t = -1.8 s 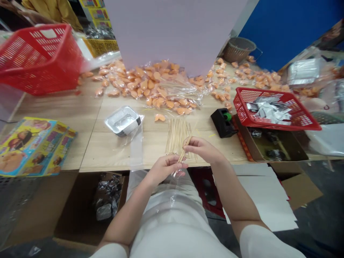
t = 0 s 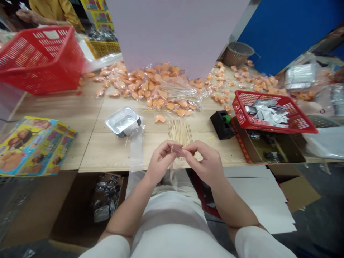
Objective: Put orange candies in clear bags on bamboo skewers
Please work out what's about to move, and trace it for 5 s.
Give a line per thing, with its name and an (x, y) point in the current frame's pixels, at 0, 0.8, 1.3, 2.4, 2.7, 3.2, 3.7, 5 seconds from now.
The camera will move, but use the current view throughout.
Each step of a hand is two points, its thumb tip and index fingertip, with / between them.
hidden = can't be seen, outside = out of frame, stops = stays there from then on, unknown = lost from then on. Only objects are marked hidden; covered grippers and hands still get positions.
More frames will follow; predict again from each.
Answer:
small bunch of bamboo skewers: (172, 167) (174, 166) hidden (172, 172) (174, 173) hidden hidden (177, 177)
narrow clear plastic bag: (174, 174) (175, 172) hidden (176, 174) (177, 175) (178, 175) (178, 178) (180, 179)
left hand: (179, 151)/(181, 147) (177, 147)/(178, 149) (179, 155)/(183, 157) (175, 147)/(174, 147) (176, 149)/(176, 148) (180, 151)/(179, 147) (185, 154)/(183, 151) (186, 164)/(186, 157)
right hand: (185, 150)/(184, 156) (187, 143)/(185, 147) (186, 150)/(182, 152) (205, 184)/(203, 177) (206, 187)/(205, 174) (208, 182)/(205, 176) (212, 177)/(208, 175) (187, 153)/(188, 159)

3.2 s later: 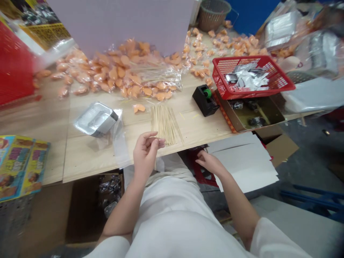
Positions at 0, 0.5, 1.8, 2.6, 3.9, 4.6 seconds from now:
small bunch of bamboo skewers: hidden hidden (158, 165) (160, 167) (160, 168) (159, 157)
left hand: (158, 139)/(156, 134) (162, 141)/(162, 138) (164, 151)/(165, 143) (161, 140)/(159, 141) (162, 143)/(164, 142) (148, 135)/(148, 135)
right hand: (198, 160)/(196, 156) (200, 155)/(197, 154) (165, 139)/(168, 145) (162, 141)/(165, 135) (173, 142)/(163, 144) (163, 155)/(166, 161)

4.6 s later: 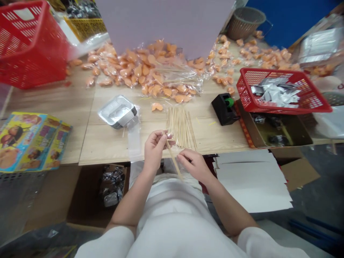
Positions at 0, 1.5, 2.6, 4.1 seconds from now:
narrow clear plastic bag: hidden hidden (134, 134) (168, 161)
left hand: (168, 135)/(166, 134) (155, 129)/(155, 126) (142, 150)/(146, 144) (170, 143)/(173, 140)
right hand: (178, 156)/(180, 163) (186, 123)/(184, 124) (142, 135)/(145, 127) (175, 166)/(176, 167)

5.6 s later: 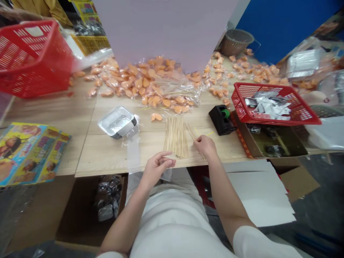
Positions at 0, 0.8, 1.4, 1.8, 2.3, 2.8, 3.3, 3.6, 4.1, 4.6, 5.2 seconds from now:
small bunch of bamboo skewers: (192, 134) (199, 144) (231, 131) (228, 137) (214, 135) (206, 140) (187, 152) (169, 160) (172, 175) (167, 177) hidden
narrow clear plastic bag: (167, 173) (170, 173) (165, 179) (168, 177) (175, 179) (172, 184) (176, 181) (168, 178) (173, 179) (169, 180) (173, 178)
left hand: (173, 160)/(171, 153) (176, 161)/(174, 154) (179, 163)/(176, 156) (180, 164)/(176, 157) (184, 174)/(182, 166) (182, 171)/(187, 165) (184, 167)/(186, 161) (176, 159)/(175, 150) (174, 159)/(175, 155) (175, 161)/(177, 154) (178, 161)/(184, 160)
right hand: (197, 143)/(196, 144) (197, 141)/(197, 141) (215, 136)/(217, 135) (224, 133)/(210, 142) (201, 139)/(195, 150) (193, 146)/(188, 158) (207, 133)/(196, 129) (186, 150)/(183, 141) (181, 155)/(182, 159) (177, 158)/(171, 154) (186, 156)/(184, 159)

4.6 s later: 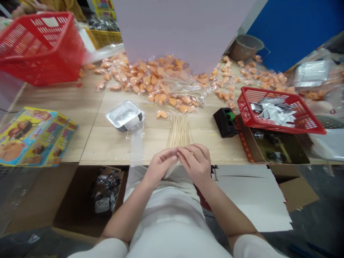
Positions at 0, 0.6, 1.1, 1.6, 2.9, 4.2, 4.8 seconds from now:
small bunch of bamboo skewers: (170, 171) hidden hidden (175, 163) (177, 176) (173, 175) (173, 163)
narrow clear plastic bag: (172, 173) (175, 172) (181, 171) (174, 170) (180, 177) (176, 175) (175, 162)
left hand: (179, 156)/(181, 150) (182, 156)/(188, 156) (187, 155)/(188, 160) (176, 145)/(177, 147) (185, 155)/(187, 158) (185, 151)/(187, 150) (164, 139)/(163, 133)
right hand: (181, 153)/(175, 149) (190, 152)/(187, 155) (211, 150)/(211, 151) (200, 189)/(200, 184) (196, 157)/(185, 154) (190, 148)/(190, 151) (171, 152)/(173, 156)

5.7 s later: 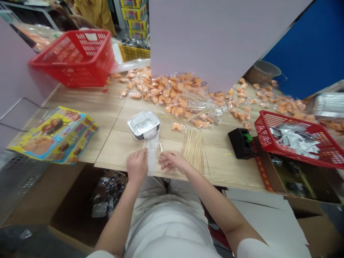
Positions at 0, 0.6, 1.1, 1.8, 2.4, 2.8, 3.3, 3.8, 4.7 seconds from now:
small bunch of bamboo skewers: hidden hidden hidden hidden (204, 148) (208, 154) (215, 162) (253, 165) (230, 155)
narrow clear plastic bag: (153, 152) (169, 163) (189, 177) (190, 184) (191, 185) (186, 186) (187, 186) (186, 187) (188, 192)
left hand: (147, 154)/(148, 150) (182, 176)/(192, 170) (195, 181)/(190, 164) (197, 173)/(194, 173) (191, 166)/(190, 165) (189, 165)/(189, 165) (192, 167)/(187, 165) (197, 171)/(189, 164) (202, 179)/(199, 169)
right hand: (161, 152)/(160, 157) (189, 163)/(179, 166) (196, 168)/(195, 170) (198, 167)/(197, 170) (207, 155)/(206, 155) (210, 157)/(208, 158) (215, 156)/(212, 154) (229, 168)/(226, 168) (217, 158)/(218, 160)

